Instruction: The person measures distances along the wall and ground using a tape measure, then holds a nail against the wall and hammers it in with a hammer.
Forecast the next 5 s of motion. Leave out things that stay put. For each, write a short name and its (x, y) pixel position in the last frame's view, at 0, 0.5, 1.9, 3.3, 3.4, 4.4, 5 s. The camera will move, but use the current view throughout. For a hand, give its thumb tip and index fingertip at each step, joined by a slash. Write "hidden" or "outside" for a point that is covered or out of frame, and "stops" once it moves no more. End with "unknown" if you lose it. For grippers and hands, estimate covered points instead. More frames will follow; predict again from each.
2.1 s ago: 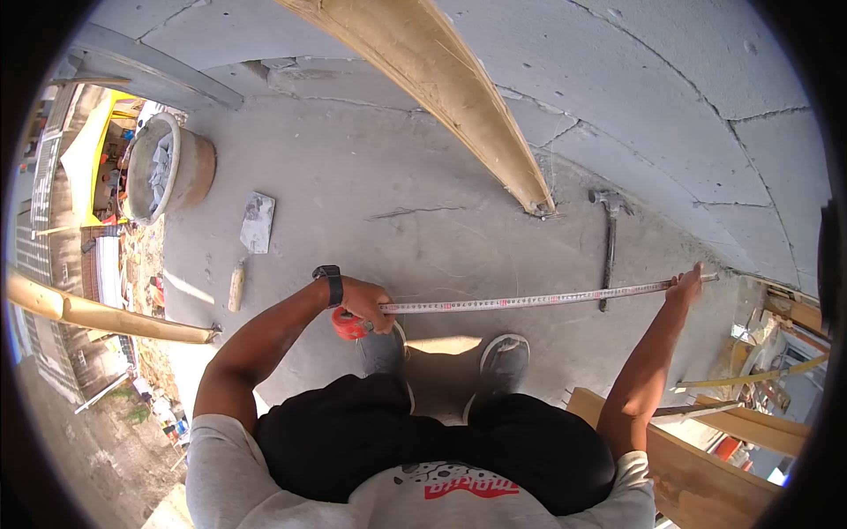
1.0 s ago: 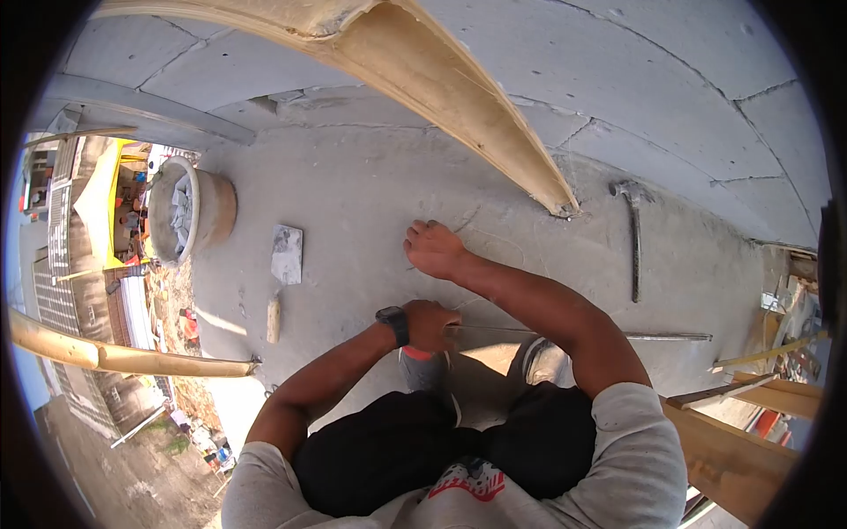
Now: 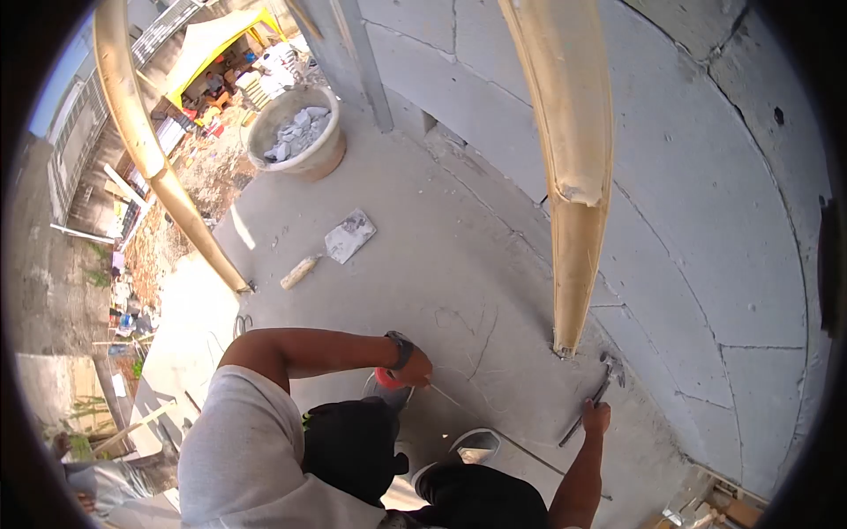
red tape measure: (389, 378) (270, 518) hidden hidden hidden hidden hidden
claw hammer: (596, 397) (615, 451) (101, 435) (91, 372) (92, 378) (120, 494) (130, 504)
left hand: (428, 386)/(417, 382) (289, 522)/(289, 508) unknown
right hand: (586, 400)/(594, 408) (611, 447)/(609, 459) (104, 439)/(97, 432) (94, 373)/(85, 361) (96, 381)/(85, 369) (124, 500)/(118, 489) (132, 508)/(128, 498)

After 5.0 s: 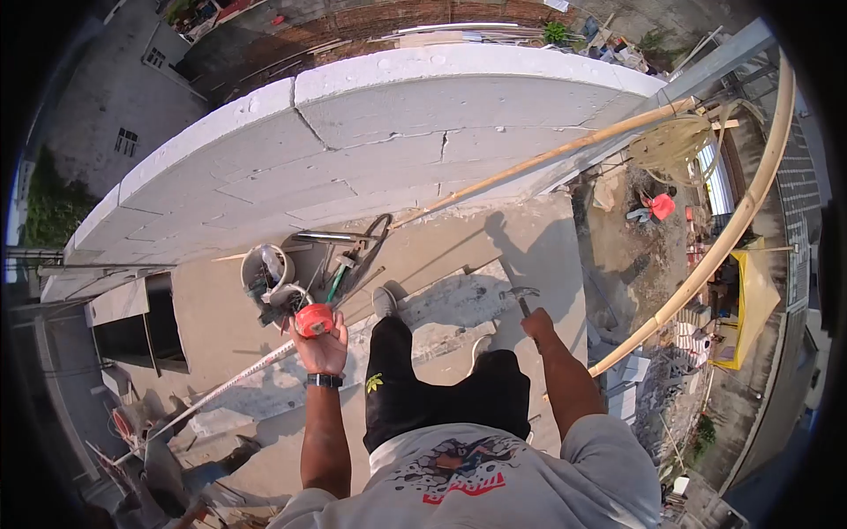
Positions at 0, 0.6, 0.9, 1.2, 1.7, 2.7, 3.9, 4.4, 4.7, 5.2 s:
red tape measure: (314, 320) (377, 220) (389, 214) (386, 212) (376, 212) (366, 219) (368, 221) (366, 221) (373, 218) (374, 217)
claw hammer: (525, 309) (461, 237) (462, 239) stops
metal nail: hidden hidden hidden (434, 236) (420, 241) (401, 214) (402, 215) (405, 218) stops
left hand: (288, 318)/(318, 303) (360, 220)/(374, 211) (371, 213)/(386, 206) (368, 214)/(385, 207) (360, 212)/(375, 207) (349, 225)/(363, 212) (348, 225)/(363, 213) (347, 224)/(361, 212) (353, 225)/(368, 213) (356, 220)/(371, 209)
right hand: (521, 317)/(534, 313) (464, 249)/(470, 244) (455, 241)/(462, 241) (425, 241)/(437, 242) (413, 247)/(426, 247) (399, 216)/(401, 210) (402, 214)/(402, 214) (407, 218)/(407, 216) stops

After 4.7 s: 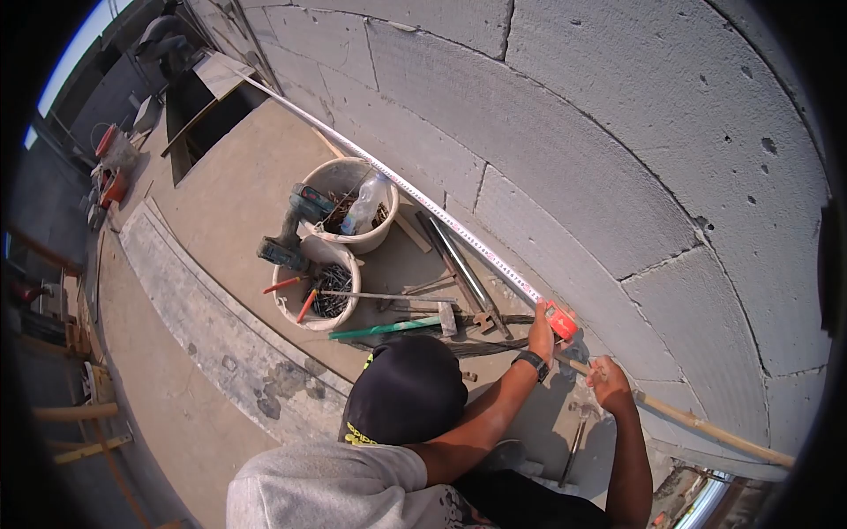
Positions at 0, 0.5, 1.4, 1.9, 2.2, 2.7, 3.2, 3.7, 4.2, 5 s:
red tape measure: (562, 323) (568, 323) (575, 338) (582, 360) (577, 353) (578, 351) (583, 353) (587, 354) stops
metal nail: (592, 368) (594, 367) (612, 360) (595, 334) (586, 329) (581, 326) stops
left hand: (532, 300)/(560, 307) (544, 299)/(572, 308) (558, 314)/(573, 316) (572, 333)/(579, 339) (574, 330)/(586, 337) (574, 335)/(580, 339) (577, 338)/(581, 336) (576, 335)/(579, 334) (580, 338)/(581, 333) (571, 335)/(574, 338)
right hand: (593, 372)/(593, 369) (597, 375)/(595, 372) (612, 356)/(610, 355) (594, 345)/(590, 343) (580, 341)/(573, 345) (578, 335)/(571, 339) (576, 332)/(569, 337) stops

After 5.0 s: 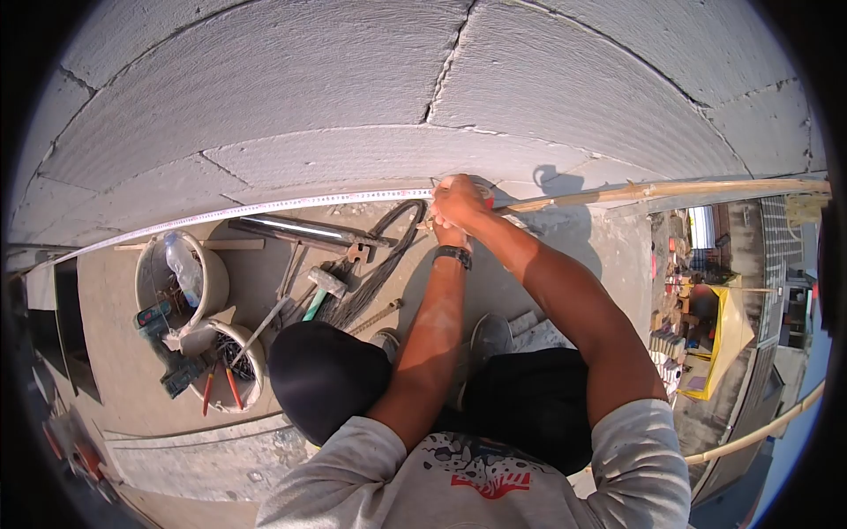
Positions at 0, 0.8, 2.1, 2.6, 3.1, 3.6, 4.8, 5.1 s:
red tape measure: (479, 197) (480, 195) (481, 194) (458, 218) (419, 241) (404, 242) (402, 209) (397, 216)
left hand: (443, 195)/(449, 193) (454, 196)/(455, 196) (454, 198)/(451, 189) (435, 202)/(443, 194) (388, 235)/(403, 226) (374, 234)/(388, 225) (372, 206)/(388, 196) (368, 212)/(383, 200)
right hand: (434, 190)/(434, 202) (439, 193)/(438, 199) (438, 192)/(436, 200) (436, 188)/(434, 201) (429, 191)/(437, 194) (432, 187)/(429, 198) (429, 186)/(429, 192) (436, 176)/(429, 178)

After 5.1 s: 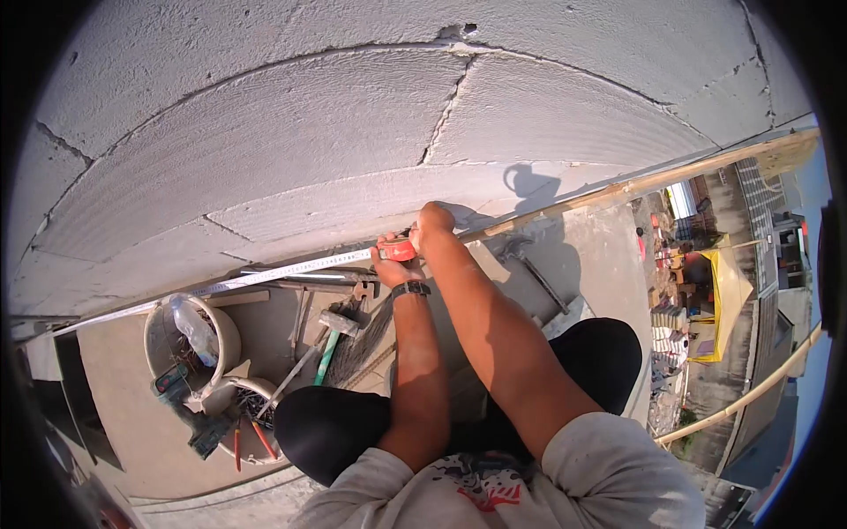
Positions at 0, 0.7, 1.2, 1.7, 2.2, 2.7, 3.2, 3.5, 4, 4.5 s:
red tape measure: (397, 250) (375, 255) (361, 237) (356, 235) (397, 218) (472, 259) (442, 274) (485, 275) (518, 278) (549, 269)
left hand: (369, 250)/(381, 237) (344, 256)/(357, 243) (327, 242)/(334, 229) (307, 240)/(323, 212) (347, 223)/(366, 195) (302, 249)/(319, 206) (317, 234)/(348, 221) (359, 230)/(381, 215) (343, 229)/(373, 228) (365, 221)/(386, 204)
right hand: (427, 206)/(421, 209) (407, 245)/(405, 253) (381, 238)/(367, 236) (372, 244)/(358, 227) (369, 224)/(399, 186) (464, 249)/(472, 265) (448, 266)/(449, 277) (471, 262)/(463, 257) (510, 268)/(505, 267) (540, 266)/(536, 267)

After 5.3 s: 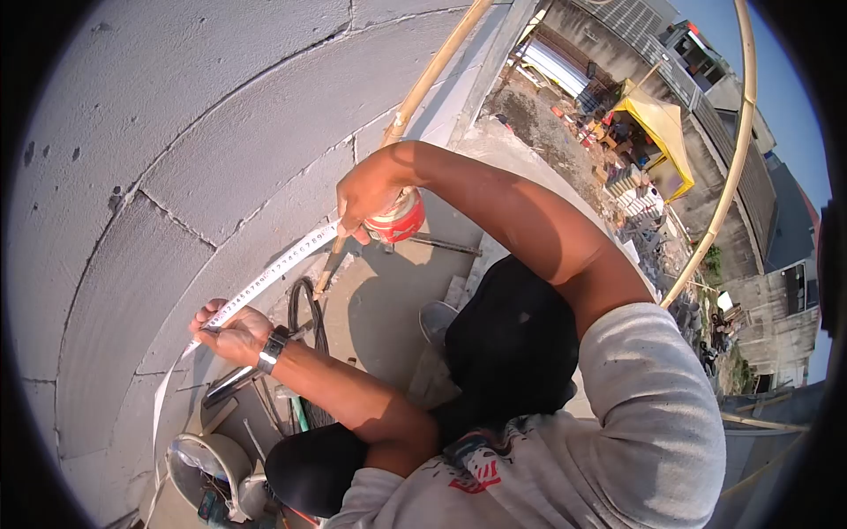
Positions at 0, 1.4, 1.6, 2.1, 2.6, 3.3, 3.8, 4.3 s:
red tape measure: (394, 216) (376, 222) (360, 243) (356, 247) (359, 250) (389, 229) (437, 242) (412, 233)
left hand: (190, 330)/(198, 320) (214, 321)/(222, 299) (225, 301)/(237, 281) (226, 305)/(238, 283) (222, 313)/(237, 286) (237, 292)/(257, 265) (202, 398)/(200, 377) (262, 324)/(269, 281)
right hand: (347, 239)/(365, 243) (325, 238)/(362, 231) (304, 259)/(345, 251) (312, 259)/(349, 249) (315, 251)/(351, 243) (342, 221)/(378, 219) (439, 201)/(464, 203) (365, 244)/(392, 244)

